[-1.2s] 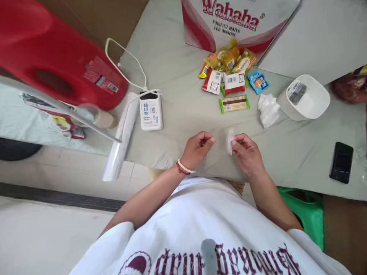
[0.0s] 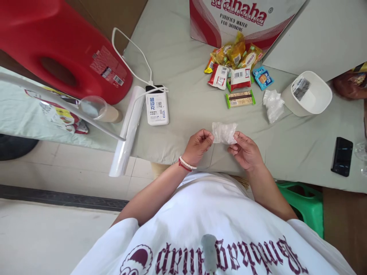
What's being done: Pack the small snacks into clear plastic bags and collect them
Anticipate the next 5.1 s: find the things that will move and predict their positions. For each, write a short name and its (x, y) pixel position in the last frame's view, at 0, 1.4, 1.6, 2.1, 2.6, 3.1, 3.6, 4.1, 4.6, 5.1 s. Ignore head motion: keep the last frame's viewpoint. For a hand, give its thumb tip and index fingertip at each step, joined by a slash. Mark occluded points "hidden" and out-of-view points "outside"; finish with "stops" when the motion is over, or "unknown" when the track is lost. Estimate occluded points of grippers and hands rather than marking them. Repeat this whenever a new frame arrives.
clear plastic bag: (224, 133) (237, 130) (230, 138) (227, 124) (210, 120) (213, 113) (215, 122) (218, 125) (218, 134) (221, 138)
left hand: (217, 136)/(211, 141) (205, 122)/(202, 124) (223, 130)/(217, 129) (212, 136)/(211, 139) (204, 125)/(206, 136) (215, 143)/(208, 141) (213, 133)/(208, 136) (211, 135)/(206, 137) (205, 135)/(199, 138) (216, 131)/(204, 115)
right hand: (234, 136)/(235, 138) (264, 131)/(264, 129) (257, 123)/(256, 122) (242, 101)/(243, 101) (216, 138)/(216, 133) (211, 140)/(209, 141) (222, 138)/(222, 138) (224, 124)/(225, 127) (231, 130)/(234, 131) (218, 123)/(217, 125)

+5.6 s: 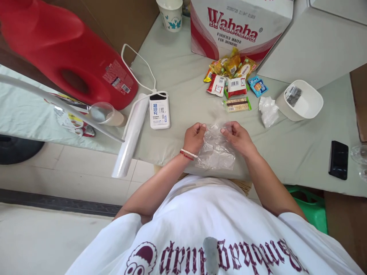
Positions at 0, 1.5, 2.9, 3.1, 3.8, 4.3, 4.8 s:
clear plastic bag: (216, 149) (218, 127) (239, 136) (244, 133) (243, 136) (245, 131) (243, 126)
left hand: (207, 124)/(206, 133) (195, 144)/(192, 143) (212, 147)/(206, 150) (224, 152)/(217, 153) (228, 149)/(221, 150) (227, 150)/(220, 153) (228, 149)/(218, 152)
right hand: (221, 130)/(224, 128) (208, 155)/(206, 151) (230, 145)/(230, 147) (221, 149)/(223, 148) (228, 143)/(229, 147) (226, 144)/(227, 144) (226, 144)/(227, 142)

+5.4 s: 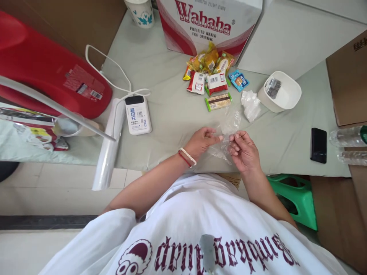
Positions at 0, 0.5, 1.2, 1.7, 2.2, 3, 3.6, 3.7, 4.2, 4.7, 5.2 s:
clear plastic bag: (227, 134) (217, 137) (185, 152) (192, 138) (207, 136) (202, 141) stops
green-edged snack bar: (218, 102) (218, 102) (218, 102) (218, 102) (218, 102) (232, 107) (200, 133) stops
green-edged snack bar: hidden hidden hidden hidden hidden hidden hidden hidden (216, 86) (216, 91) (219, 93)
red and white snack packet: (217, 82) (217, 82) (217, 82) (217, 82) (217, 82) (217, 82) (217, 82) (217, 82) (218, 65) (218, 87) (218, 87)
left hand: (220, 134)/(215, 134) (204, 136)/(201, 142) (185, 131)/(182, 127) (167, 125)/(163, 123) (191, 134)/(188, 120) (191, 134)/(188, 120) (183, 133)/(184, 121) (180, 135)/(182, 124) (179, 139)/(179, 126) (179, 140)/(179, 128) (178, 147)/(178, 134)
right hand: (235, 135)/(237, 137) (239, 142)/(246, 131) (193, 128)/(194, 130) (222, 127)/(224, 130) (243, 132)/(242, 137) (233, 113)/(235, 107) (204, 140)/(200, 128) (202, 137)/(199, 125) (221, 74)/(217, 51) (220, 95)/(212, 88) (223, 99)/(217, 85)

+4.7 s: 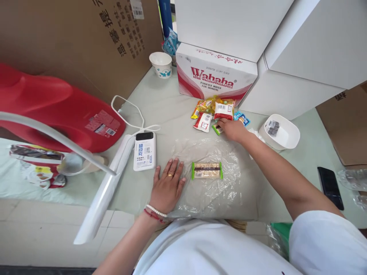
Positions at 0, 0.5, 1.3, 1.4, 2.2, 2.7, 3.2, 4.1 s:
clear plastic bag: (208, 178) (208, 178) (208, 178) (208, 178) (202, 166) (200, 165) (197, 167) (204, 175)
green-edged snack bar: (221, 128) (224, 130) (200, 172) (199, 172) (206, 174) (206, 174) (207, 173) (204, 175)
left hand: (182, 177)/(183, 162) (181, 185)/(183, 169) (177, 189)/(178, 174) (176, 191)/(175, 175) (170, 172)/(172, 173) (170, 177)/(175, 155) (197, 176)/(203, 167) (172, 184)/(178, 185)
right hand: (224, 131)/(217, 124) (227, 135)/(221, 122) (205, 176)/(199, 165) (205, 178)/(198, 165) (235, 167)/(229, 166) (204, 144)/(201, 135) (205, 154)/(203, 154) (212, 183)/(200, 180)

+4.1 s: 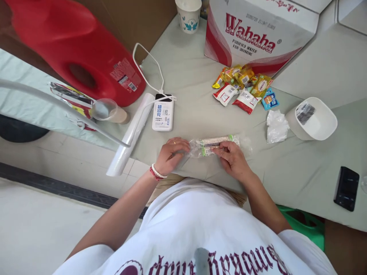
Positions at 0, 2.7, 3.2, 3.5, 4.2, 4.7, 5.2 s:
clear plastic bag: (218, 146) hidden (311, 123) stops
green-edged snack bar: (218, 146) hidden (311, 123) stops
clear plastic bag: hidden hidden hidden hidden (230, 135) (228, 144) (232, 143)
left hand: (185, 149)/(190, 151) (188, 156)/(188, 154) (188, 158)/(190, 157) (198, 156)/(200, 155) (231, 138)/(226, 141) (228, 143)/(222, 144) (219, 140)/(215, 144)

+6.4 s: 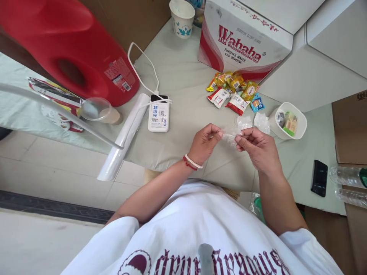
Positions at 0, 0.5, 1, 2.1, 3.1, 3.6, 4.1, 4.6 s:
clear plastic bag: (231, 137) (223, 134) (228, 135) (224, 139) (215, 149) (219, 144) stops
left hand: (227, 132)/(221, 136) (219, 128)/(212, 135) (223, 134)/(222, 133) (219, 146)/(210, 146) (180, 166)/(193, 169) (222, 157)/(220, 156) (220, 161)/(221, 162) (220, 155)/(219, 159)
right hand: (235, 137)/(239, 137) (226, 136)/(227, 135) (240, 127)/(243, 132) (235, 140)/(235, 141) (232, 149)/(232, 150) (235, 143)/(237, 147) (235, 141)/(237, 145) (222, 155)/(223, 158)

